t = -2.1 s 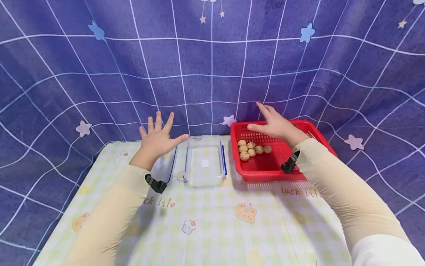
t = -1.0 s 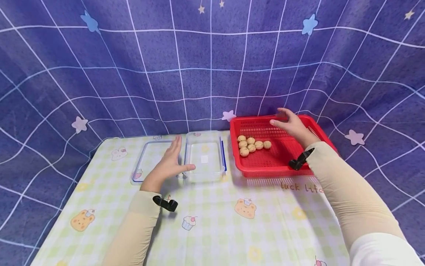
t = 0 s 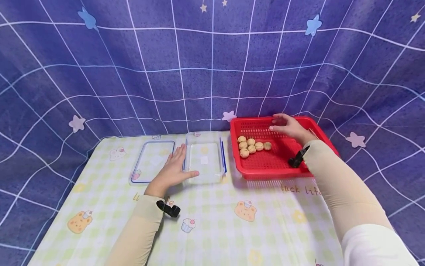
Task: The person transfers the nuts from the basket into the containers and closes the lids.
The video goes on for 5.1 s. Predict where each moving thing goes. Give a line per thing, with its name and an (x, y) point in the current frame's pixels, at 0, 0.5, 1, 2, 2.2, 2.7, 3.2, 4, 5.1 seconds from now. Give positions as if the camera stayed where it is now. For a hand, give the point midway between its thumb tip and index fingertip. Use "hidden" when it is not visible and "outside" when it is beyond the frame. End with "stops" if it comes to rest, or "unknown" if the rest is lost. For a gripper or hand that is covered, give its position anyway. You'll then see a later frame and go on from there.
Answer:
tan walnut: (268, 146) (268, 146) (268, 146) (268, 146) (268, 144) (270, 140) (270, 131) (256, 121) (230, 117)
right hand: (268, 123) (265, 136) (263, 144) (263, 147) (263, 146) (265, 142) (265, 132) (251, 122) (225, 119)

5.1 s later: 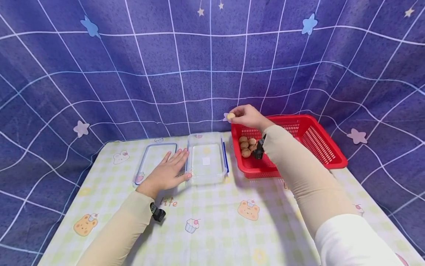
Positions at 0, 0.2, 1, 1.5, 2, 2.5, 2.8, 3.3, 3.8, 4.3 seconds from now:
tan walnut: (230, 117) (226, 118) (210, 126) (204, 130) (202, 134) (199, 139) (199, 141) (196, 143) (195, 146) (194, 147)
right hand: (225, 119) (220, 120) (205, 127) (199, 131) (197, 134) (194, 140) (193, 143) (192, 146) stops

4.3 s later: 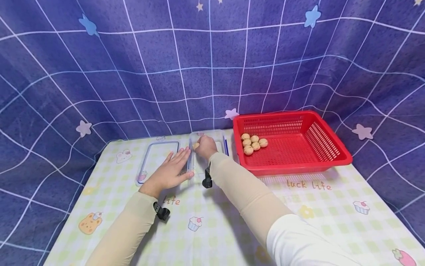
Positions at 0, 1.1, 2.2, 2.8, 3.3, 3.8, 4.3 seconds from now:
right hand: (192, 148) (192, 145) (207, 120) (232, 108) (252, 110) (258, 123) (258, 130)

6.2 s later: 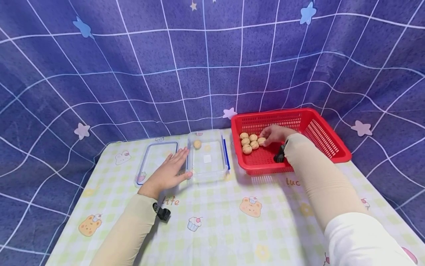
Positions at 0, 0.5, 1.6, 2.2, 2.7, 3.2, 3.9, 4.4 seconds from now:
tan walnut: (262, 141) (262, 138) (258, 128) (253, 121) (245, 118) (233, 118) (216, 121) (209, 124)
right hand: (258, 142) (257, 140) (254, 129) (250, 123) (241, 120) (229, 119) (211, 122) (205, 125)

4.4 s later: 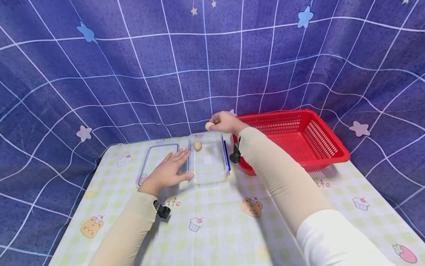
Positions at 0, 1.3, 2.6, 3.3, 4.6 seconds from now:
tan walnut: (209, 126) (205, 135) (202, 144) stops
right hand: (205, 127) (202, 139) (201, 143) (203, 143) (201, 136)

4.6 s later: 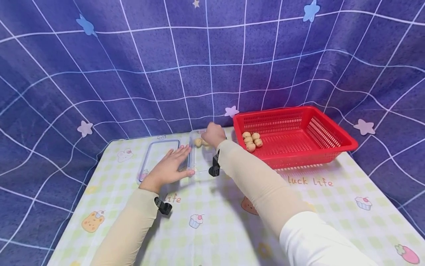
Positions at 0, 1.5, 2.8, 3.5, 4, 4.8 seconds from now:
tan walnut: (256, 136) (256, 136) (259, 141) (259, 140) (260, 138) (257, 126)
right hand: (202, 133) (239, 111) (256, 136) (257, 142) (257, 139) (254, 127)

